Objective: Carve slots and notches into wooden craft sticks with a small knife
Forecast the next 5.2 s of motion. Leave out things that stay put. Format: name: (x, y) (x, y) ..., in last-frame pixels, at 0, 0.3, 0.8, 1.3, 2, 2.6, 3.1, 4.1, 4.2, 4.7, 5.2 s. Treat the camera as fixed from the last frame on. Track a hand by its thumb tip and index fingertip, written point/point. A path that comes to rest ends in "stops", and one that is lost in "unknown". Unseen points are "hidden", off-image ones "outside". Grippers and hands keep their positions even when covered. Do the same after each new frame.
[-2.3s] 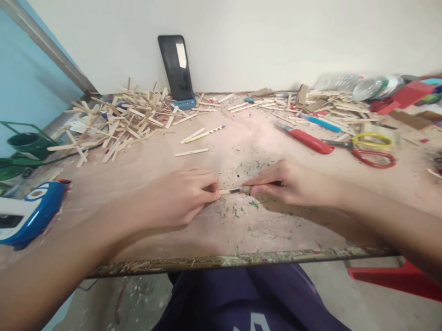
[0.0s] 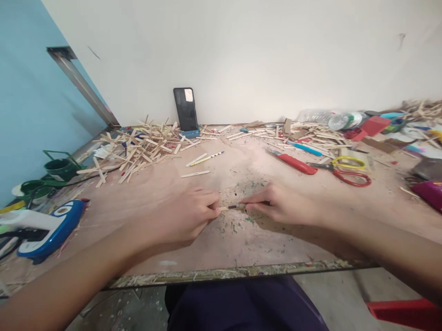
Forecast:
left hand: (215, 213)/(206, 225) (215, 213)/(208, 225) (214, 213)/(207, 224) (211, 214)/(207, 225) (212, 214)/(206, 225) (209, 213)/(203, 225) (210, 207)/(216, 215) (209, 210)/(204, 219) stops
right hand: (246, 206)/(240, 215) (246, 207)/(246, 218) (245, 204)/(239, 208) (245, 207)/(236, 208) (244, 205)/(239, 210) (241, 206)/(235, 206) (242, 205)/(235, 207) (241, 204)/(236, 208) (242, 205)/(234, 207) (241, 205)/(237, 212) (242, 203)/(236, 205)

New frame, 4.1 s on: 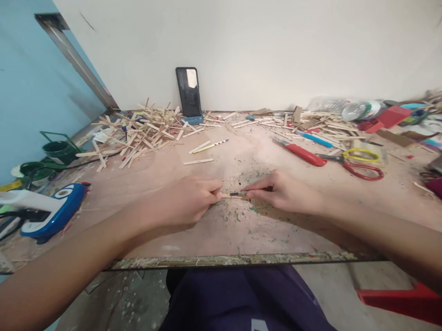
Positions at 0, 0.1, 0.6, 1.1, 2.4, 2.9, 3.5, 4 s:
wooden craft stick: (229, 196) (228, 196) (230, 196) (231, 195) (233, 196) (233, 195) (230, 202) (231, 206)
small craft knife with dark blade: (250, 191) (250, 192) (250, 191) (252, 190) (256, 182) (257, 195) (255, 188) (257, 184)
left hand: (213, 198)/(208, 208) (213, 199)/(209, 208) (215, 199)/(209, 208) (212, 198)/(210, 207) (211, 196)/(217, 203) (212, 196)/(214, 204) (219, 208)/(226, 217) (221, 194)/(227, 199)
right hand: (247, 194)/(240, 198) (247, 195)/(238, 197) (246, 194)/(241, 202) (247, 192)/(241, 195) (252, 183)/(250, 189) (252, 194)/(250, 201) (248, 190)/(251, 196) (252, 184)/(254, 192)

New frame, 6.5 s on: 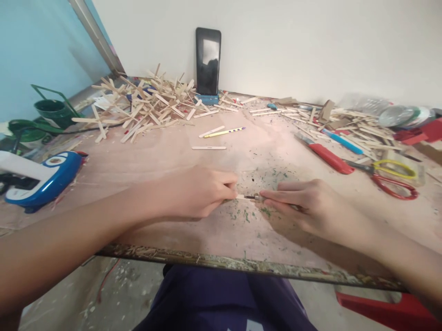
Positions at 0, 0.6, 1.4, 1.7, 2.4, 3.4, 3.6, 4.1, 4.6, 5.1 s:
left hand: (225, 195)/(220, 206) (221, 194)/(219, 208) (215, 196)/(222, 205) (219, 198)/(224, 206) (222, 195)/(230, 208) (232, 190)/(233, 197) (230, 190)/(233, 199) (228, 191)/(227, 203) stops
right hand: (269, 203)/(258, 199) (268, 200)/(256, 196) (264, 196)/(255, 202) (270, 195)/(256, 194) (267, 198)/(255, 194) (265, 197)/(256, 195) (266, 198)/(256, 193) (268, 197)/(259, 195) (262, 190)/(261, 206) (265, 193)/(258, 198)

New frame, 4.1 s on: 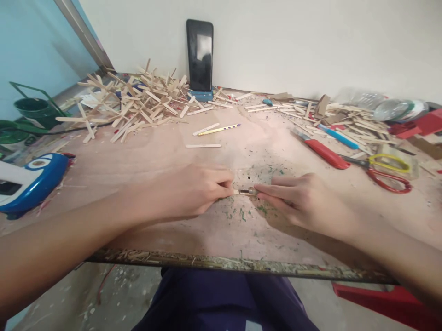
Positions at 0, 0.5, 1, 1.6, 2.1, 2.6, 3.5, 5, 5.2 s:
left hand: (224, 190)/(223, 202) (218, 192)/(221, 203) (222, 191)/(222, 201) (220, 190)/(220, 203) (216, 192)/(216, 204) (211, 194)/(215, 203) (217, 191)/(215, 201) stops
right hand: (265, 195)/(255, 193) (258, 188)/(257, 204) (261, 191)/(255, 196) (258, 189)/(255, 199) (254, 191)/(255, 202) (250, 190)/(265, 209) (255, 188)/(257, 201) (257, 187)/(253, 195) (259, 185)/(255, 194)

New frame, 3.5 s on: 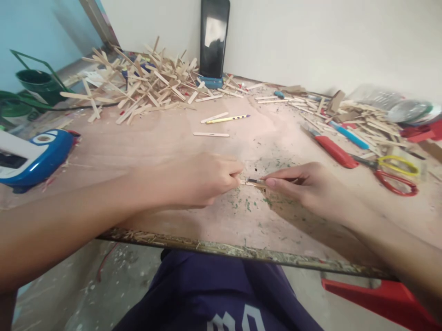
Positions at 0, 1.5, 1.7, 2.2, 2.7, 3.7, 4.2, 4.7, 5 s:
wooden craft stick: (249, 183) (250, 183) (250, 183) (251, 182) (252, 159) (246, 173) stops
small craft knife with dark blade: (274, 181) (273, 180) (273, 179) (277, 177) (287, 166) (271, 179) stops
left hand: (223, 181)/(221, 191) (224, 181)/(222, 191) (224, 181)/(222, 190) (230, 178)/(229, 184) (230, 156)/(228, 162) (229, 166)/(229, 173) stops
right hand: (264, 180)/(263, 193) (265, 179)/(259, 188) (267, 177)/(262, 186) (269, 175)/(266, 185) (278, 166)/(273, 175) (264, 179)/(256, 179) stops

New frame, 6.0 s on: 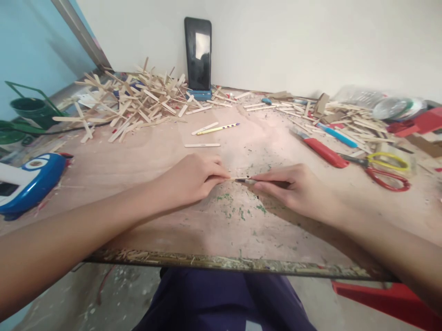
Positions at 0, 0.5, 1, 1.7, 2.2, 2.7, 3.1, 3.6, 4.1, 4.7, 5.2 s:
wooden craft stick: (240, 178) (239, 179) (240, 179) (238, 173) (223, 164) (240, 179) (243, 191) stops
small craft knife with dark blade: (262, 182) (261, 182) (262, 183) (267, 181) (276, 172) (278, 176) (271, 187) (268, 191) stops
left hand: (224, 177)/(231, 183) (224, 177)/(227, 189) (224, 177)/(231, 186) (224, 168)/(229, 174) (219, 152)/(226, 156) (224, 176)/(227, 182) (228, 187)/(230, 193) (227, 188)/(231, 198) (225, 187)/(227, 203) (226, 189)/(225, 205) (217, 189)/(225, 203)
right hand: (255, 185)/(248, 186) (256, 186)/(248, 181) (255, 186)/(247, 184) (262, 183)/(254, 189) (271, 169)/(264, 178) (273, 175)/(268, 184) (265, 185)/(260, 194) (264, 190)/(255, 195) (261, 193)/(253, 195) (257, 188)/(265, 206) (256, 189)/(274, 209)

